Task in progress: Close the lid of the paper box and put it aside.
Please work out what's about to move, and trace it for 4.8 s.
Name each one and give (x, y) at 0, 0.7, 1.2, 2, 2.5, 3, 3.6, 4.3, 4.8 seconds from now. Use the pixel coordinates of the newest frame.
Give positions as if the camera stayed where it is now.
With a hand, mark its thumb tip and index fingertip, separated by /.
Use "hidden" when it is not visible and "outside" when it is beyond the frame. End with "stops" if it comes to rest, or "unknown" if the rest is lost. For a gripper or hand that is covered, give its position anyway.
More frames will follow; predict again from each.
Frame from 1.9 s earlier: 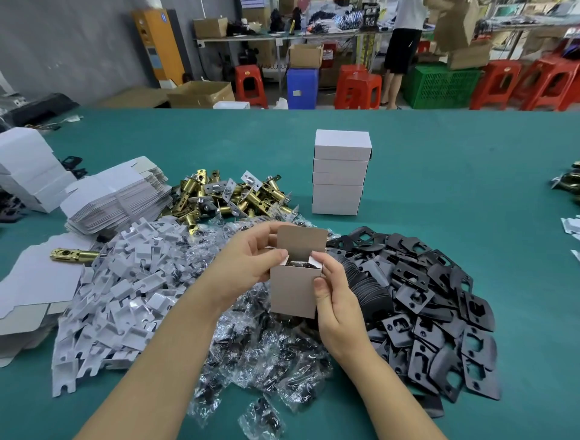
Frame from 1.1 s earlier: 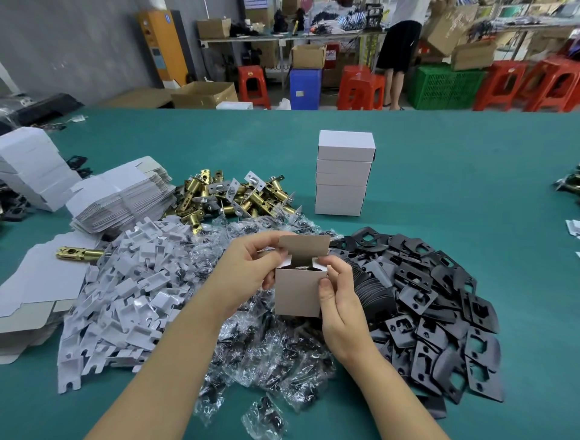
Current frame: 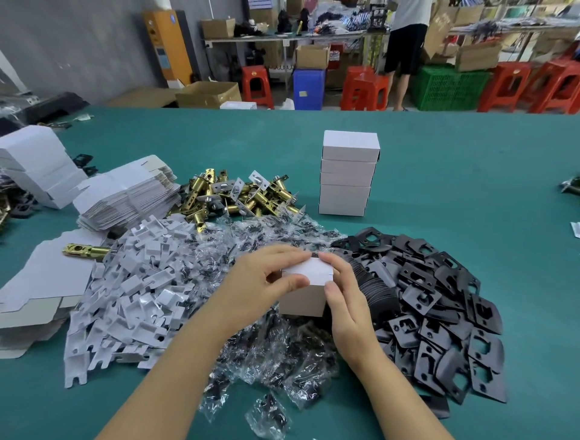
small white paper box: (305, 287) (305, 287) (306, 286) (309, 289) (308, 287) (308, 285) (310, 263) (350, 117) (356, 131)
left hand: (306, 281)/(312, 251) (312, 274)/(317, 253) (309, 262)/(322, 247) (296, 280)/(317, 250) (319, 288)/(326, 254) (301, 265)/(311, 234) (285, 248)/(293, 227) (328, 121)/(327, 116) (360, 141)/(340, 108)
right hand: (329, 280)/(320, 254) (323, 278)/(330, 244) (318, 282)/(323, 247) (318, 282)/(320, 245) (318, 282)/(322, 246) (309, 283)/(310, 260) (353, 259)/(313, 254) (294, 287)/(289, 276) (295, 288)/(288, 275)

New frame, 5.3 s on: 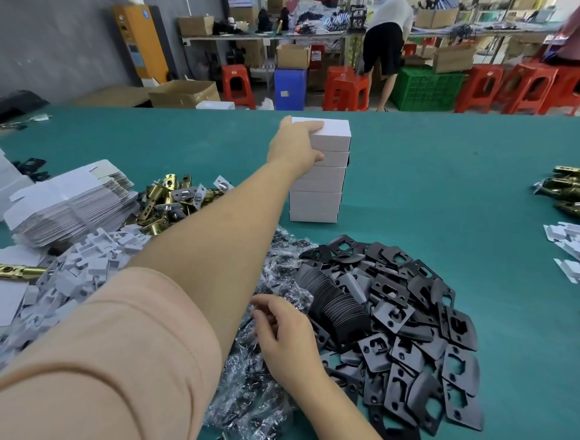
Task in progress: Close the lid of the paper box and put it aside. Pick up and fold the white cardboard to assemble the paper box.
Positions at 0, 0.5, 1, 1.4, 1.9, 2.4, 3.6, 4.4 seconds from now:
white folding cardboard box: (13, 289) (13, 289) (13, 289) (13, 289) (9, 278) (8, 288) (296, 286) (297, 307)
left hand: (320, 155)/(317, 121) (305, 156)/(288, 100) (235, 276)/(229, 247) (217, 250)/(219, 233) (9, 295)/outside outside (279, 293)/(295, 280) (281, 300)/(268, 250)
right hand: (256, 309)/(249, 296) (255, 310)/(249, 297) (255, 313)/(248, 302) (255, 317)/(246, 306) (255, 319)/(243, 312) (256, 321)/(242, 312) (272, 290)/(269, 272) (310, 279)/(259, 285)

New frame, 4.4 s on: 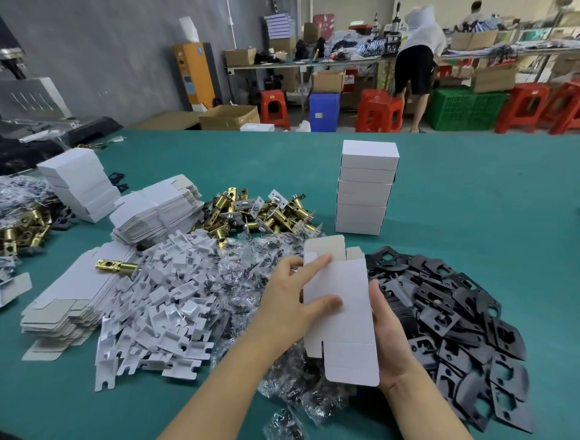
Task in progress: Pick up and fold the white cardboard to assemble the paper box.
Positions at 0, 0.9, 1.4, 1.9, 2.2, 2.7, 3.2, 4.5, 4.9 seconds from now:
white folding cardboard box: (343, 310) (345, 315) (347, 312) (331, 309) (329, 309) (320, 307) (319, 309) (321, 334) (323, 345)
left hand: (341, 294)/(328, 251) (340, 261)/(316, 282) (364, 282)/(338, 274) (339, 271)/(303, 226) (318, 272)/(329, 278) (308, 272)/(319, 277) (307, 279)/(308, 273) (305, 287)/(308, 291) (296, 278)/(293, 266)

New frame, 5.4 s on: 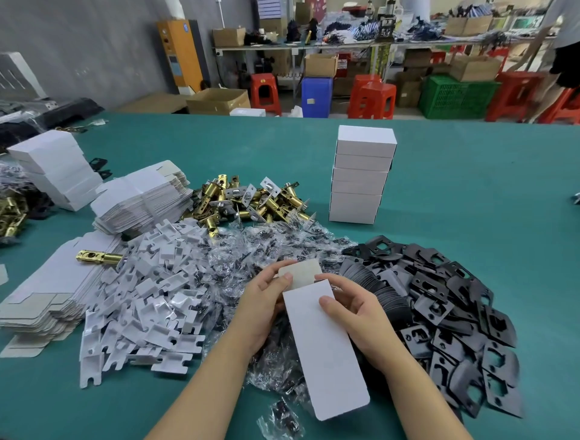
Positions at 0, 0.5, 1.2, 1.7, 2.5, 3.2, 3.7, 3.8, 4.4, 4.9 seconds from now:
left hand: (293, 276)/(299, 263) (305, 294)/(312, 273) (320, 278)/(332, 271) (325, 280)/(333, 276) (314, 261)/(323, 264) (312, 268)/(328, 268) (313, 271)/(328, 267) (312, 271)/(327, 267) (309, 271)/(324, 268) (306, 269)/(324, 268)
right hand: (321, 298)/(316, 278) (318, 306)/(314, 292) (326, 291)/(328, 274) (320, 293)/(323, 277) (321, 296)/(324, 263) stops

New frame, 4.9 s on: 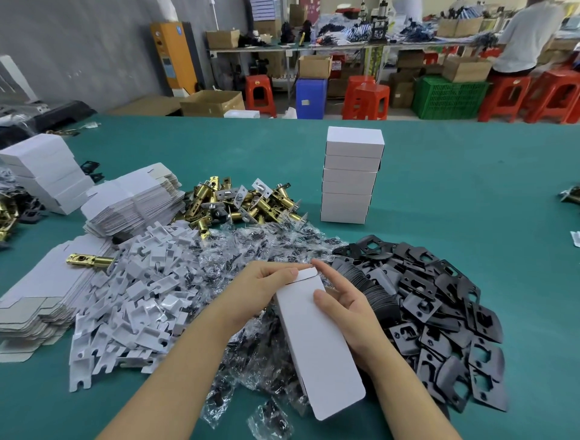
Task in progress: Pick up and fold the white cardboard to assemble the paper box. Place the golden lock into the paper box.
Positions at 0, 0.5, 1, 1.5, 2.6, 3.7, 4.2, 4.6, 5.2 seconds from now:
white folding cardboard box: (318, 335) (319, 336) (324, 328) (319, 333) (331, 318) (325, 273) (316, 276) stops
golden lock latch: hidden hidden hidden hidden hidden hidden hidden (230, 200) (245, 209)
left hand: (295, 269)/(313, 267) (296, 272)/(310, 270) (305, 279)/(315, 263) (303, 281)/(316, 273) (294, 298)/(323, 267) (286, 257)/(296, 255) (242, 228)/(243, 203) (231, 226)/(241, 206) (242, 197)/(246, 199)
right hand: (310, 293)/(311, 260) (310, 293)/(310, 263) (322, 286)/(320, 264) (320, 286)/(322, 274) (329, 277)/(321, 279) (315, 285)/(318, 268) (309, 288)/(313, 274) stops

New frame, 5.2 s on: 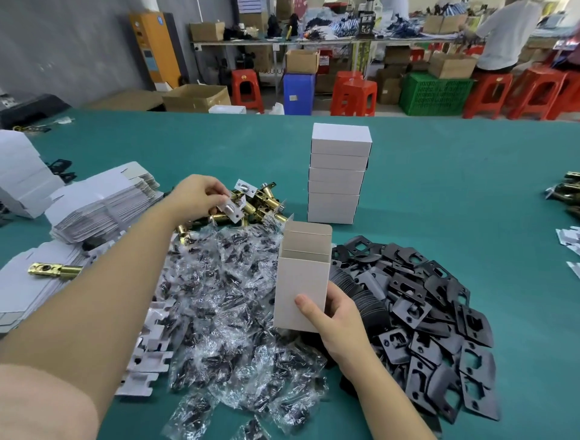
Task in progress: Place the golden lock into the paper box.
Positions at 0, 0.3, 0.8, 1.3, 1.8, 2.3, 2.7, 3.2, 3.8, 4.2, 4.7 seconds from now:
white folding cardboard box: (303, 283) (302, 283) (301, 285) (295, 287) (295, 288) (296, 287) (297, 289) (292, 291) stops
golden lock latch: (227, 211) (245, 253) (248, 270) (233, 262) (295, 227) (283, 242) (297, 262) hidden hidden hidden hidden
left hand: (223, 199)/(227, 200) (230, 250)/(233, 251) (264, 245)/(257, 232) (248, 237)/(253, 235) (267, 206)/(278, 195) (270, 217)/(280, 209) (300, 258)/(306, 253) (289, 260)/(293, 264) (275, 275)/(275, 276) (283, 270)/(286, 269) (276, 240)/(272, 256)
right hand: (299, 298)/(300, 282) (295, 297)/(301, 281) (295, 298)/(301, 281) (290, 305)/(295, 287) (289, 303)/(294, 285) (290, 301)/(295, 284) (291, 304)/(292, 283) (288, 306)/(288, 289) (287, 307)/(290, 290) stops

